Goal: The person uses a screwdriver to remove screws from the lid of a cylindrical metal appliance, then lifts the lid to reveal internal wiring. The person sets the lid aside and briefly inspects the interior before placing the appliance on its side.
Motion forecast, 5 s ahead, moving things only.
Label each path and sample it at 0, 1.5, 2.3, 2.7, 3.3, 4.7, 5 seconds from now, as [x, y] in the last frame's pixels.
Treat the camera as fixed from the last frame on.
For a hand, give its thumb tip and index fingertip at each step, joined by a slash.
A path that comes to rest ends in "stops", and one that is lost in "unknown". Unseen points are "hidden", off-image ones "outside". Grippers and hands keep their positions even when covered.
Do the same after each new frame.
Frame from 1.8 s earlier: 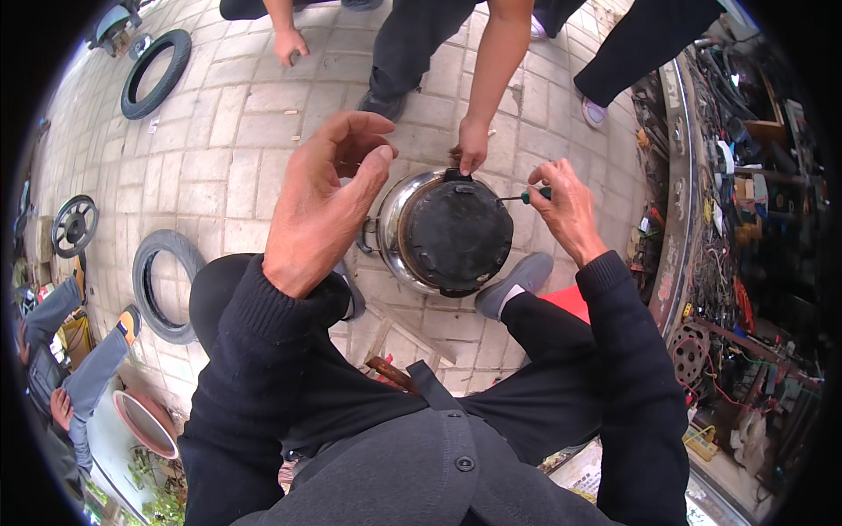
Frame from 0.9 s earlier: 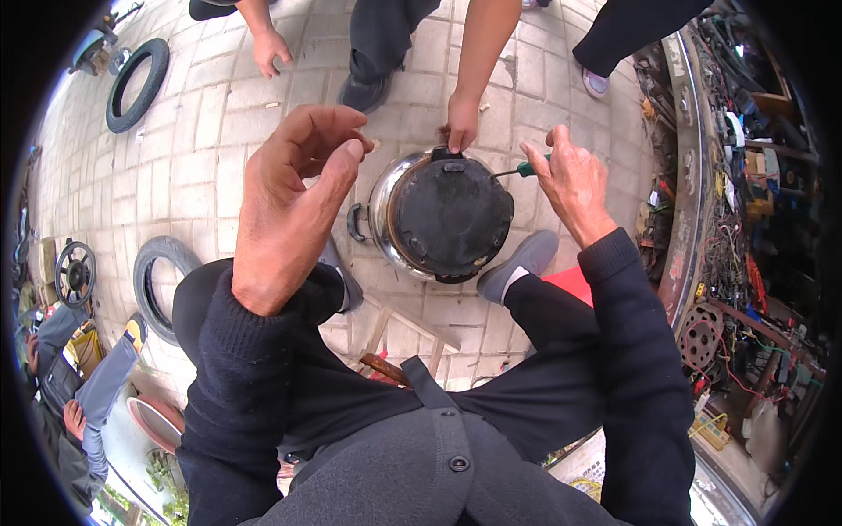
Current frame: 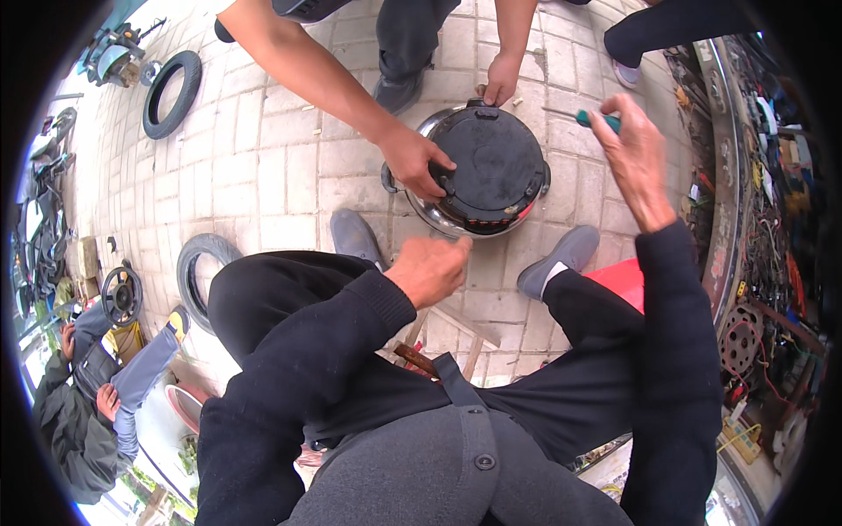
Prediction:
green-handled screwdriver: [583, 118] [570, 269] [559, 266] [558, 261] [554, 263] [550, 243] [554, 242]
left hand: [453, 271]/[458, 241] [463, 300]/[479, 277] [462, 307]/[483, 280] [462, 309]/[486, 279] [453, 307]/[476, 275] [447, 317]/[475, 277] [448, 313]/[473, 278]
right hand: [592, 113]/[608, 112] [577, 272]/[586, 250] [570, 267]/[584, 254] [566, 265]/[581, 250] [559, 272]/[573, 257] [559, 261]/[573, 244] [563, 261]/[578, 242]

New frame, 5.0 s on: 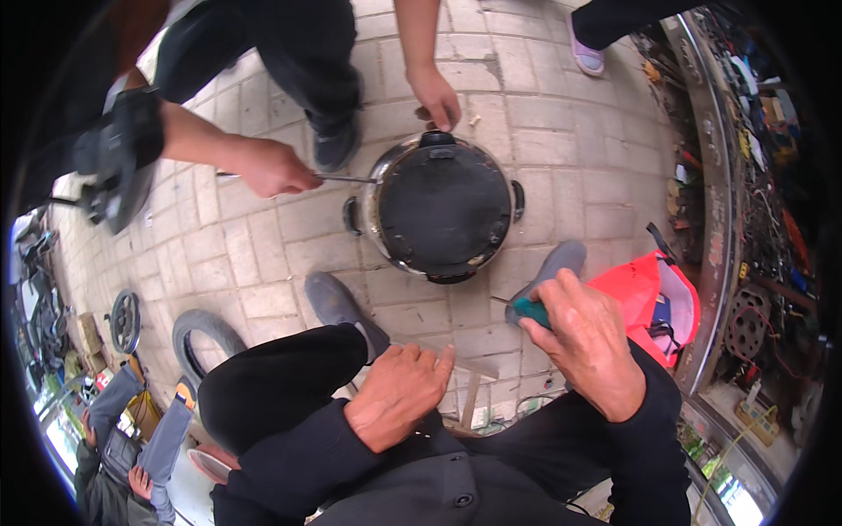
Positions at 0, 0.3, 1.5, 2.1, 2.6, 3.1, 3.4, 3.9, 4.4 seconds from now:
green-handled screwdriver: [524, 308] [528, 308] [529, 306] [540, 310] [554, 316] [556, 317] [559, 320] [527, 312] [478, 308]
round black plastic lid: [443, 206] [443, 206] [443, 206] [443, 206] [436, 272] [418, 325] stops
left hand: [425, 386]/[445, 347] [422, 384]/[443, 345] [425, 376]/[436, 348] [387, 279]/[373, 272] [402, 320]/[400, 321] [382, 297]/[371, 276] [395, 288]/[385, 271] [405, 246]/[403, 235] [297, 295]/[301, 267]
right hand: [536, 325]/[550, 306] [540, 323]/[551, 302] [539, 317]/[553, 297] [547, 321]/[562, 302] [557, 325]/[569, 303] [562, 325]/[572, 298] [562, 327]/[578, 307] [533, 307]/[546, 293] [470, 306]/[473, 313]

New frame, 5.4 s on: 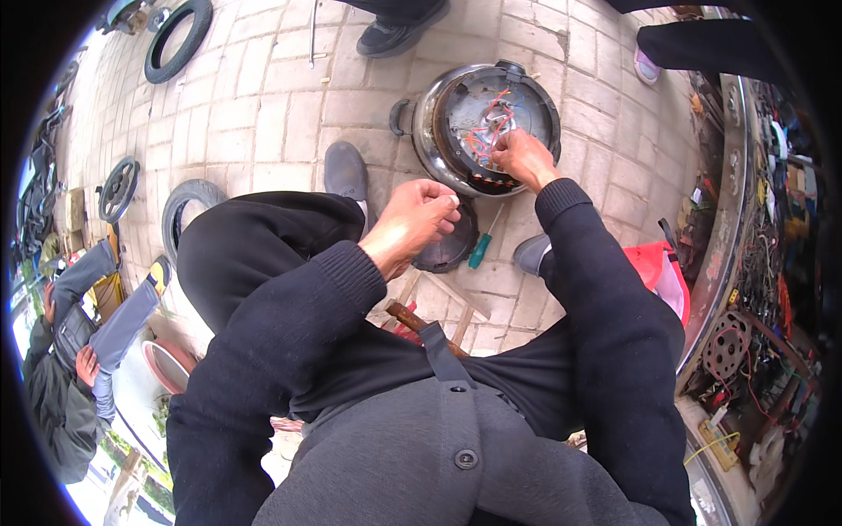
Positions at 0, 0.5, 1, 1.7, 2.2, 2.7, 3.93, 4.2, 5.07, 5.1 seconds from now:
steel electric cooking pot: [484, 130] [485, 128] [484, 130] [485, 129] [486, 129] [486, 128] [486, 129] [487, 127] [473, 147] [472, 147]
left hand: [457, 201]/[453, 205] [494, 258]/[490, 251] [513, 264]/[509, 256] [512, 263]/[506, 252] [487, 191]/[492, 197] [484, 189]/[492, 190] [489, 187]/[492, 186] [489, 186]/[492, 187] [386, 128]/[371, 125] [388, 127]/[375, 125]
right hand: [492, 158]/[496, 156] [486, 187]/[492, 166] [490, 184]/[496, 168] [488, 188]/[499, 170] [495, 163]/[497, 157] [491, 171]/[493, 165] [494, 163]/[498, 161] [491, 160]/[497, 158] [550, 164]/[550, 174] [548, 164]/[550, 175]

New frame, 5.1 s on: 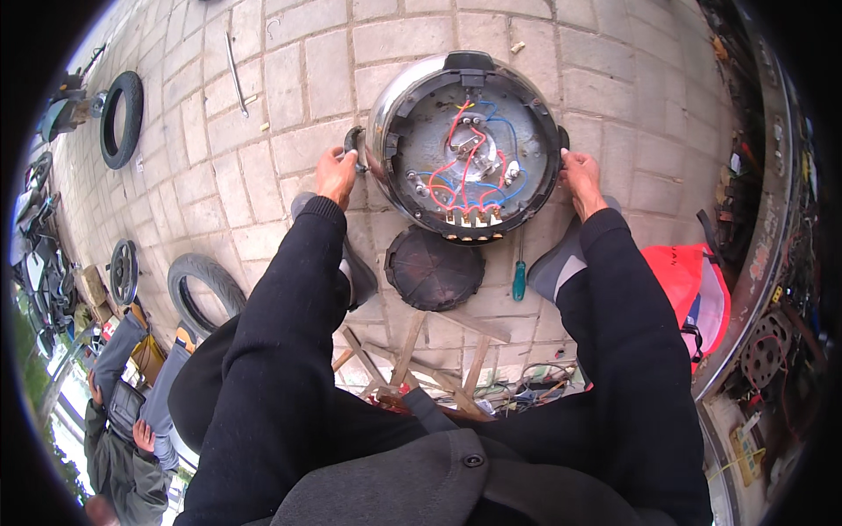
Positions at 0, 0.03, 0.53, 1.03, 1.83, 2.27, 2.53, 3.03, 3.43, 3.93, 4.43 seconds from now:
steel electric cooking pot: [462, 147] [462, 147] [470, 150] [486, 114] [609, 130] [615, 148] [608, 150] [603, 156] [599, 158] [597, 160] [557, 102]
left hand: [353, 153]/[339, 150] [356, 151]/[343, 148] [362, 148]/[344, 151] [368, 136]/[356, 138] [529, 255]/[517, 258] [576, 290]/[569, 293] [582, 291]/[569, 294] [577, 292]/[567, 297] [580, 292]/[571, 301] [578, 297]/[572, 304] [468, 189]/[467, 200]
right hand: [559, 150]/[561, 161] [558, 150]/[562, 161] [557, 151]/[581, 155] [579, 138]/[600, 142] [727, 102]/[727, 125] [705, 78]/[709, 98] [692, 71]/[698, 92] [682, 77]/[685, 96] [676, 71]/[679, 91] [674, 67]/[682, 88] [678, 76]/[672, 88]

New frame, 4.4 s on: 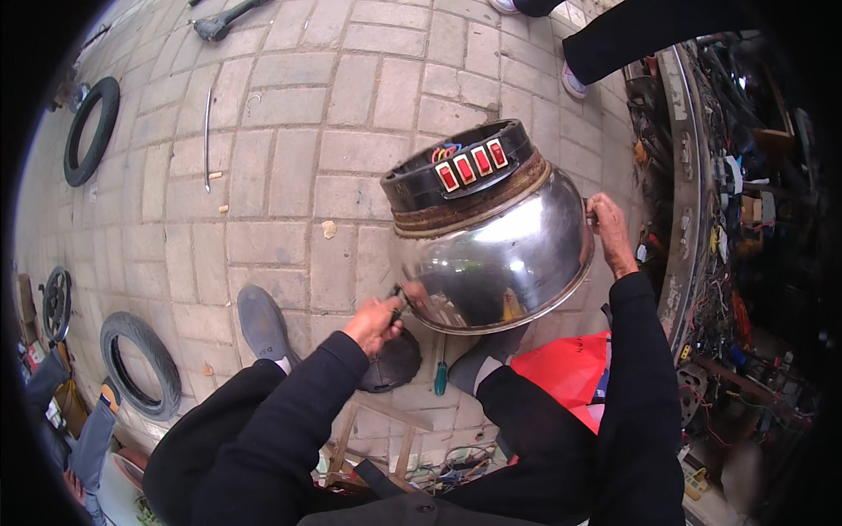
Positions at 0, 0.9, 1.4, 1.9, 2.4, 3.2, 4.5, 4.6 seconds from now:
steel electric cooking pot: [487, 229] [444, 252] [446, 231] [441, 235] [439, 239] [446, 249] stops
left hand: [401, 300]/[399, 309] [334, 247]/[327, 243] [340, 215]/[333, 207] [338, 216]/[325, 207] [338, 218]/[321, 207] [377, 475]/[381, 443] [374, 487]/[397, 457] [374, 487]/[399, 457]
right hand: [595, 201]/[588, 211] [516, 272]/[517, 254] [510, 256]/[517, 239] [505, 258]/[509, 244] [535, 254]/[541, 252] [453, 317]/[463, 300] stops

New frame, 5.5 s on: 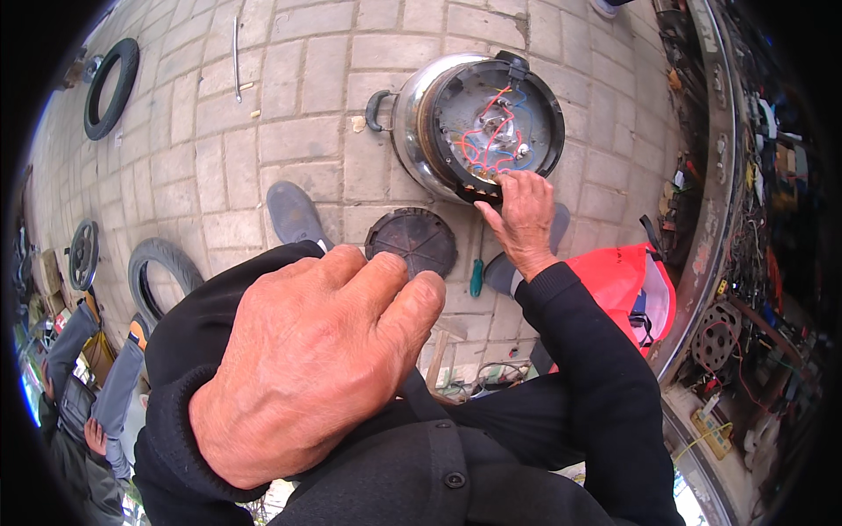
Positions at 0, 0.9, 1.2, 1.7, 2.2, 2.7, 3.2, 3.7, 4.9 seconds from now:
left hand: [383, 341]/[418, 291] [382, 349]/[417, 298] [379, 349]/[416, 298] [380, 347]/[417, 296] [380, 351]/[417, 299] [383, 347]/[419, 296] [381, 338]/[413, 287] [344, 160]/[353, 136] [375, 138]/[376, 132]
right hand: [484, 203]/[498, 179] [482, 198]/[492, 183] [486, 199]/[501, 178] [495, 204]/[512, 177] [492, 202]/[508, 179] [492, 200]/[506, 181] [502, 195]/[518, 183] [549, 184]/[551, 166] [516, 221]/[503, 183]

